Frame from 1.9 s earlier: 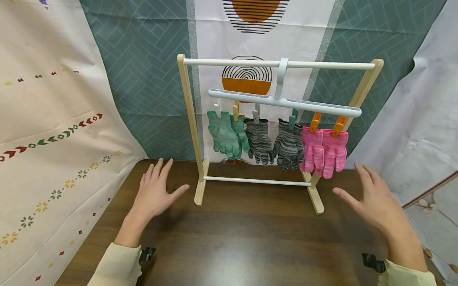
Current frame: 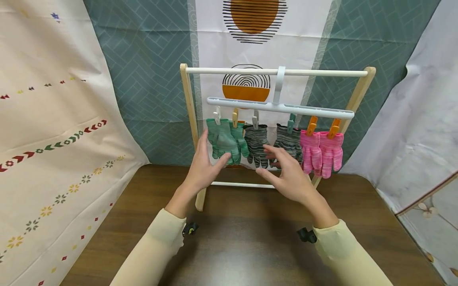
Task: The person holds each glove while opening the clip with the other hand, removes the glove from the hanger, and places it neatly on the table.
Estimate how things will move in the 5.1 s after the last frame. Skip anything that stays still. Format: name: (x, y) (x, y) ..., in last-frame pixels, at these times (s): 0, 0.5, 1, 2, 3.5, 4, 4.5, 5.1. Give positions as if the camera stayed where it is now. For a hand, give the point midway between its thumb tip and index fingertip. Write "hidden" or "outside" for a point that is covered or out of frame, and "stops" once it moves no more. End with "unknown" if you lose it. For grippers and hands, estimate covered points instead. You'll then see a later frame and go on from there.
green knit glove: (222, 141) (224, 141) (225, 146) (218, 152) (216, 161) (214, 162) (212, 164) (209, 169)
left hand: (215, 139) (213, 134) (212, 140) (210, 144) (212, 149) (208, 149) (207, 151) (203, 157)
right hand: (258, 158) (253, 151) (242, 143) (226, 133) (211, 123) stops

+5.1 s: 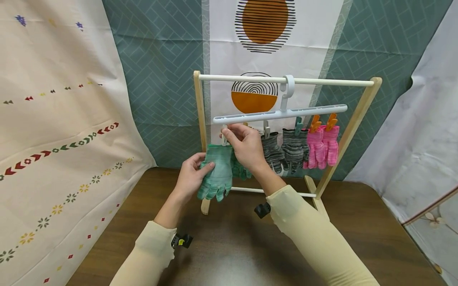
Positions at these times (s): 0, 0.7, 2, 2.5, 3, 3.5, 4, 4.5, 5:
green knit glove: (217, 172) (193, 177) (167, 180) (166, 182) (166, 185) (168, 186) (166, 189) (164, 191) (162, 195)
left hand: (212, 160) (189, 164) (159, 167) (157, 170) (156, 174) (156, 176) (154, 180) (152, 182) (150, 182)
right hand: (220, 129) (221, 131) (222, 130) (224, 131) (229, 138) (237, 150) (246, 162) (252, 173) (258, 173)

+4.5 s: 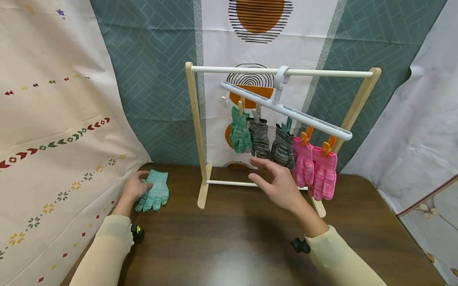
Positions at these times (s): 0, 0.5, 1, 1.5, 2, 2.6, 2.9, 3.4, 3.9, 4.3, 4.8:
green knit glove: (240, 130) (240, 130) (240, 130) (240, 130) (240, 130) (240, 130) (240, 130) (240, 130) (233, 148) (230, 153) (227, 161)
left hand: (146, 178) (144, 178) (150, 171) (163, 166) (184, 164) (204, 156) (212, 150) (219, 139) (223, 137) (226, 140) (228, 143)
right hand: (248, 168) (254, 168) (260, 163) (263, 160) (264, 157) (261, 152) (259, 151) (254, 148) (248, 142) (240, 134) (237, 125)

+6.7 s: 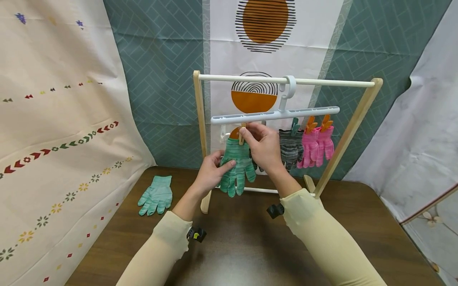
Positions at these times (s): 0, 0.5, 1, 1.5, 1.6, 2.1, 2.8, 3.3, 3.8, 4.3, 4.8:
green knit glove: (237, 167) (234, 170) (228, 174) (217, 177) (214, 177) (203, 178) (191, 179) (189, 181) (188, 183) stops
left hand: (233, 158) (231, 162) (225, 165) (213, 170) (210, 170) (198, 170) (187, 171) (184, 172) stops
right hand: (238, 127) (238, 127) (238, 127) (239, 127) (239, 126) (239, 126) (239, 128) (242, 131) (248, 139) (256, 148) (260, 155)

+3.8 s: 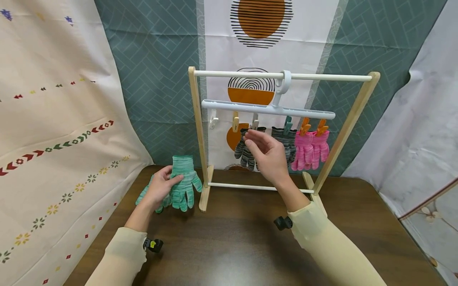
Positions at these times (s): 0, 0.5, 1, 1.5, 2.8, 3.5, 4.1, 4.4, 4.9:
green knit glove: (184, 183) (190, 182) (188, 183) (190, 185) (190, 191) (182, 195) stops
left hand: (179, 171) (179, 171) (181, 173) (183, 175) (180, 180) (180, 175) (186, 173) (192, 174) (204, 172)
right hand: (245, 137) (253, 146) (257, 153) (263, 160) (275, 157) (275, 153) (274, 148) (274, 144) (269, 136)

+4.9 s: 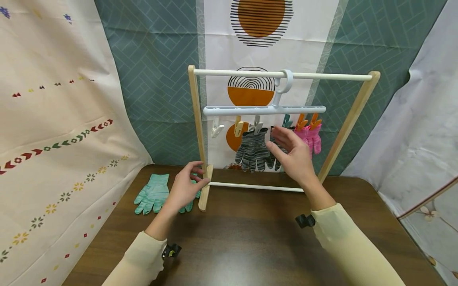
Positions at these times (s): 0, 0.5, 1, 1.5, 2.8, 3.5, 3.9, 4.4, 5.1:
black and gray striped glove: (253, 150) (253, 150) (253, 150) (253, 150) (254, 156) (259, 158) (259, 159) (259, 161) (256, 163)
pale blue clip hanger: (270, 110) (270, 110) (271, 110) (271, 110) (279, 113) (288, 113) stops
left hand: (204, 171) (215, 169) (218, 167) (228, 156) (247, 148) (253, 148) (253, 149) (253, 149) (249, 151)
right hand: (269, 135) (261, 126) (256, 121) (256, 122) (253, 121) (261, 120) stops

